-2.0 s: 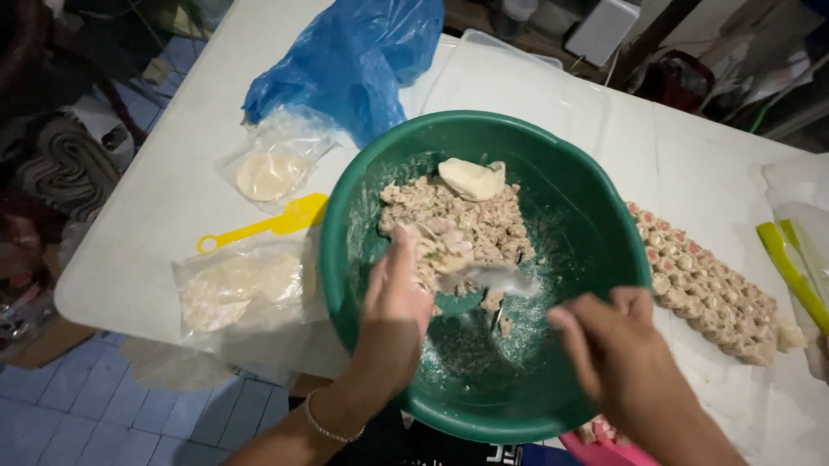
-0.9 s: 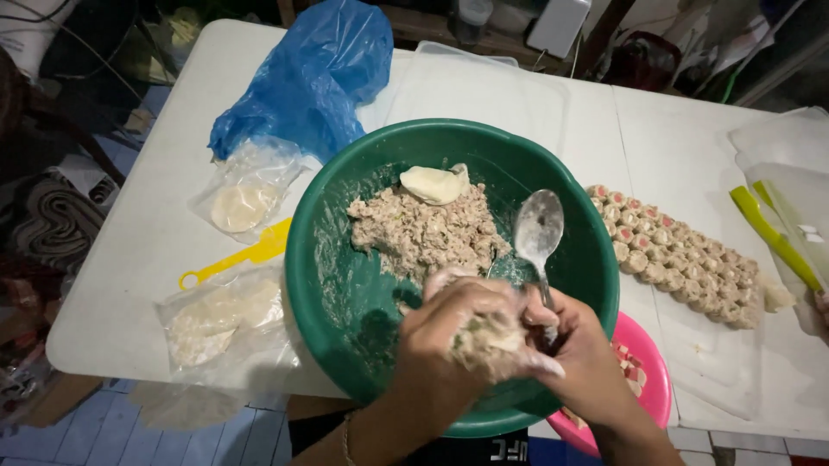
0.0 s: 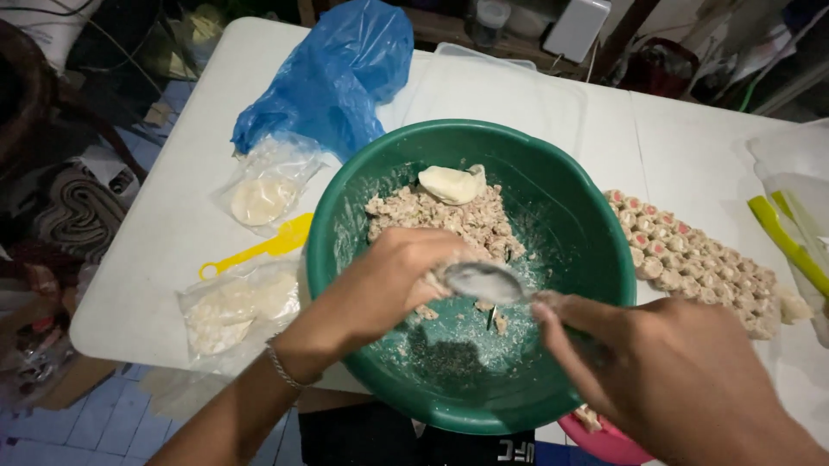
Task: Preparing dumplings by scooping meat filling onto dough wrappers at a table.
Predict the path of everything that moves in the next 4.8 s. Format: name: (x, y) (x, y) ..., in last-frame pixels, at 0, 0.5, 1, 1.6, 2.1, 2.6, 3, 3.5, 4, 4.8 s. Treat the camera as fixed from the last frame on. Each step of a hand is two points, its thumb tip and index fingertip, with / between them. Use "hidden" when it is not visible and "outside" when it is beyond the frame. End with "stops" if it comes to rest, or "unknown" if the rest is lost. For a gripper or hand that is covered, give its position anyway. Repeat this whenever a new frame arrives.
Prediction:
metal spoon: (487, 283) (473, 278) (496, 264) (485, 297) (484, 281) (480, 269) (475, 263) (427, 289) (429, 305) (502, 281)
meat-filled dumpling: (438, 281) (438, 281) (452, 254) (447, 291) (446, 273) (436, 268) (392, 226) (395, 230) (392, 226) (449, 273)
left hand: (462, 293)/(484, 267) (468, 291)/(480, 266) (478, 288)/(474, 236) (474, 311)/(485, 282) (472, 300)/(473, 259) (453, 293)/(458, 230) (403, 250)/(413, 208) (421, 250)/(395, 235) (417, 242)/(398, 198) (482, 311)/(470, 276)
right hand: (547, 322)/(543, 310) (524, 314)/(533, 328) (545, 300)/(560, 313) (539, 325)/(559, 351) (532, 320)/(555, 335) (520, 304)/(531, 328) (512, 288)/(524, 307) (463, 322)/(453, 294) (463, 321)/(457, 319) (553, 344)/(539, 322)

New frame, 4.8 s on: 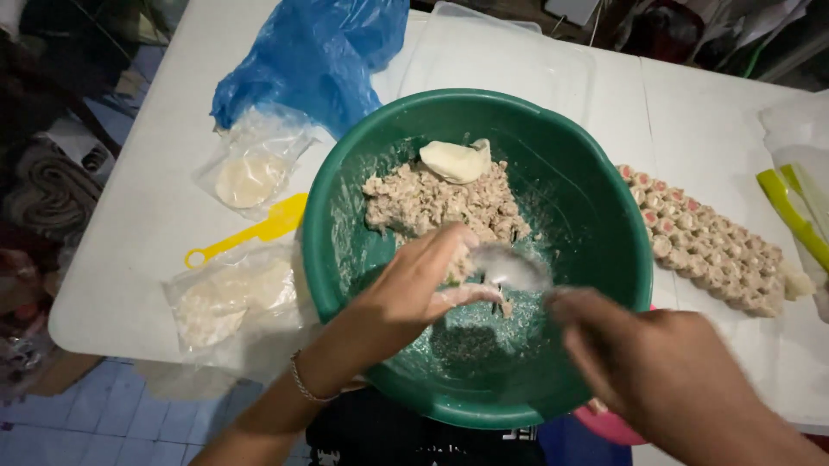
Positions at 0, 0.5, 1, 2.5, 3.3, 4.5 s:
metal spoon: (513, 271) (526, 293) (515, 296) (476, 265) (444, 286) (450, 283)
meat-filled dumpling: (457, 264) (477, 278) (470, 289) (449, 269) (441, 250) (684, 278)
left hand: (494, 305)/(479, 266) (473, 308)/(494, 270) (500, 304)/(522, 284) (481, 275)/(500, 254) (523, 281)/(478, 260) (425, 261)/(420, 249)
right hand: (568, 338)/(552, 313) (587, 338)/(567, 350) (586, 351)/(575, 347) (541, 313)/(552, 333) (529, 277)/(526, 242) (667, 290)/(689, 268)

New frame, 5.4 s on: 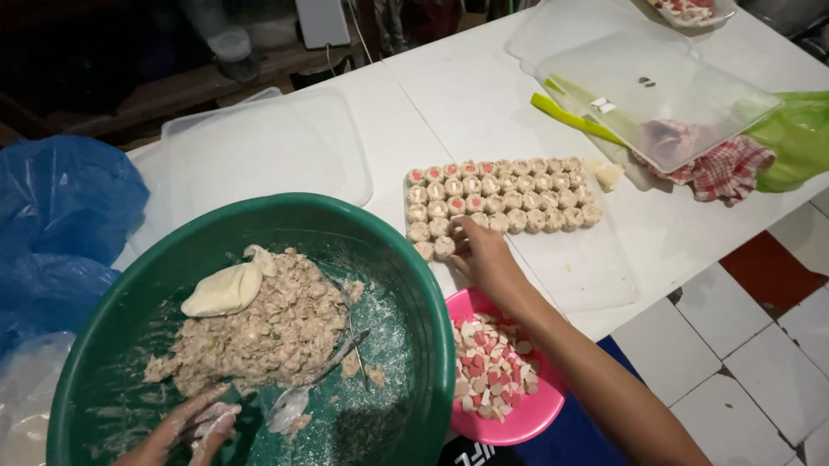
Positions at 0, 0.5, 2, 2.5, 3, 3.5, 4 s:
metal spoon: (293, 404) (293, 404) (309, 389) (321, 384) (291, 393) (291, 379) (304, 373)
dumpling wrapper with filling: hidden hidden (130, 264) (55, 316) (185, 283) (100, 339) (85, 347)
left hand: (224, 416)/(224, 386) (209, 380)/(223, 351) (45, 262)/(118, 254) (3, 284)/(66, 276) (174, 276)/(149, 265) (86, 336)/(119, 309) (77, 335)/(97, 344)
right hand: (445, 258)/(447, 241) (406, 293)/(395, 261) (343, 379)/(350, 371) (348, 380)/(360, 364) (319, 396)/(328, 390) (323, 365)/(303, 356) (322, 400)/(301, 379)

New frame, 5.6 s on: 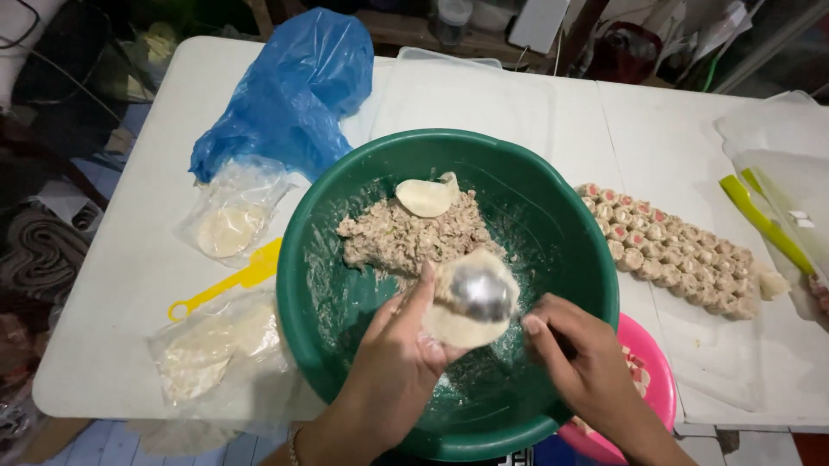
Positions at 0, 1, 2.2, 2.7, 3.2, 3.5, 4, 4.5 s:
metal spoon: (483, 294) (502, 245) (465, 308) (466, 308) (455, 316) (461, 307) (443, 333) (429, 231)
dumpling wrapper with filling: (469, 306) (452, 294) (416, 292) (406, 301) (411, 310) (417, 296) (417, 316) (352, 291)
left hand: (428, 278)/(434, 281) (437, 328)/(429, 286) (423, 315)/(438, 250) (430, 330)/(446, 274) (450, 330)/(451, 301) (426, 323)/(452, 281) (445, 337)/(445, 324) (384, 318)/(373, 286)
right hand: (528, 320)/(536, 359) (504, 320)/(535, 330) (529, 359)/(523, 334) (526, 346)/(530, 348) (516, 354)/(523, 352) (511, 343)/(525, 349) (491, 354)/(470, 362) (467, 278)/(459, 245)

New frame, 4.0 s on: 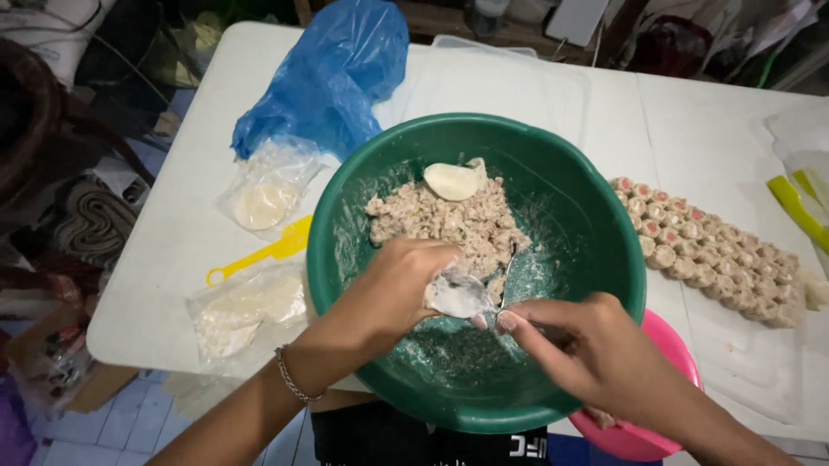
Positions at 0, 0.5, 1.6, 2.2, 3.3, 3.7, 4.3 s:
metal spoon: (461, 296) (456, 211) (462, 296) (459, 281) (464, 277) (439, 278) (411, 279)
dumpling wrapper with filling: (437, 290) (376, 263) (421, 283) (423, 274) (418, 273) (392, 282) (453, 293)
left hand: (463, 312)/(464, 298) (405, 291)/(395, 260) (434, 295)/(452, 281) (452, 306)/(455, 262) (437, 291)/(439, 253) (459, 316)/(428, 280) (438, 317)/(445, 208)
right hand: (507, 327)/(486, 336) (488, 261)/(481, 229) (514, 335)/(519, 342) (503, 318)/(513, 322) (511, 305)/(529, 329) (449, 292)/(469, 300) (449, 328)/(447, 274)

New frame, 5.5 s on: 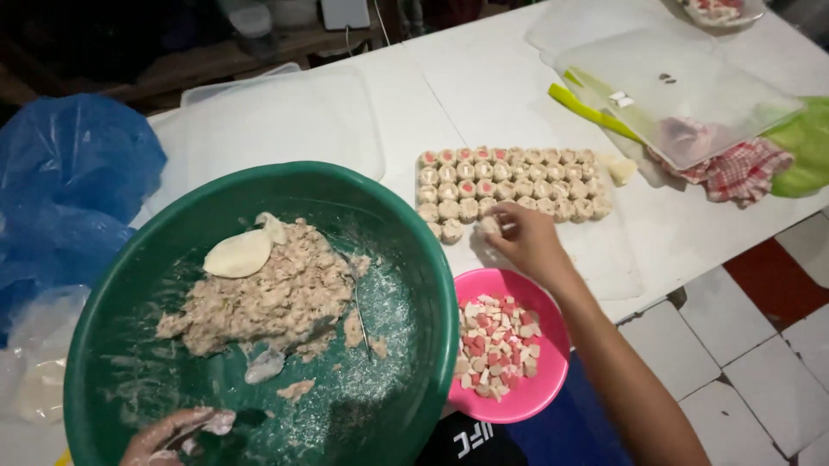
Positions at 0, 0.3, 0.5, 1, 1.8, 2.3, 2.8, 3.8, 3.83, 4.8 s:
metal spoon: (268, 364) (268, 364) (268, 364) (268, 364) (268, 364) (268, 364) (243, 366) hidden hidden (301, 304)
dumpling wrapper with filling: (490, 227) (474, 227) (472, 225) (468, 226) (438, 244) hidden hidden hidden hidden hidden
round dough wrapper: hidden hidden hidden hidden (251, 248) (217, 243) (128, 219) (124, 192) (123, 191) (226, 379)
left hand: (193, 442)/(209, 408) (186, 455)/(205, 420) (184, 454)/(207, 422) (205, 438)/(228, 413) (263, 258)/(247, 249) (220, 247)/(224, 239) (111, 203)/(96, 199) (122, 204)/(104, 177) (122, 204)/(102, 177) (144, 371)/(213, 329)
right hand: (485, 237)/(481, 216) (474, 243)/(474, 212) (470, 239)/(473, 222) (474, 240)/(475, 221) (330, 321)/(342, 299) (319, 345)/(337, 330) (272, 371)/(259, 362) (295, 356)/(274, 339) (298, 355)/(276, 339) (294, 355)/(339, 392)

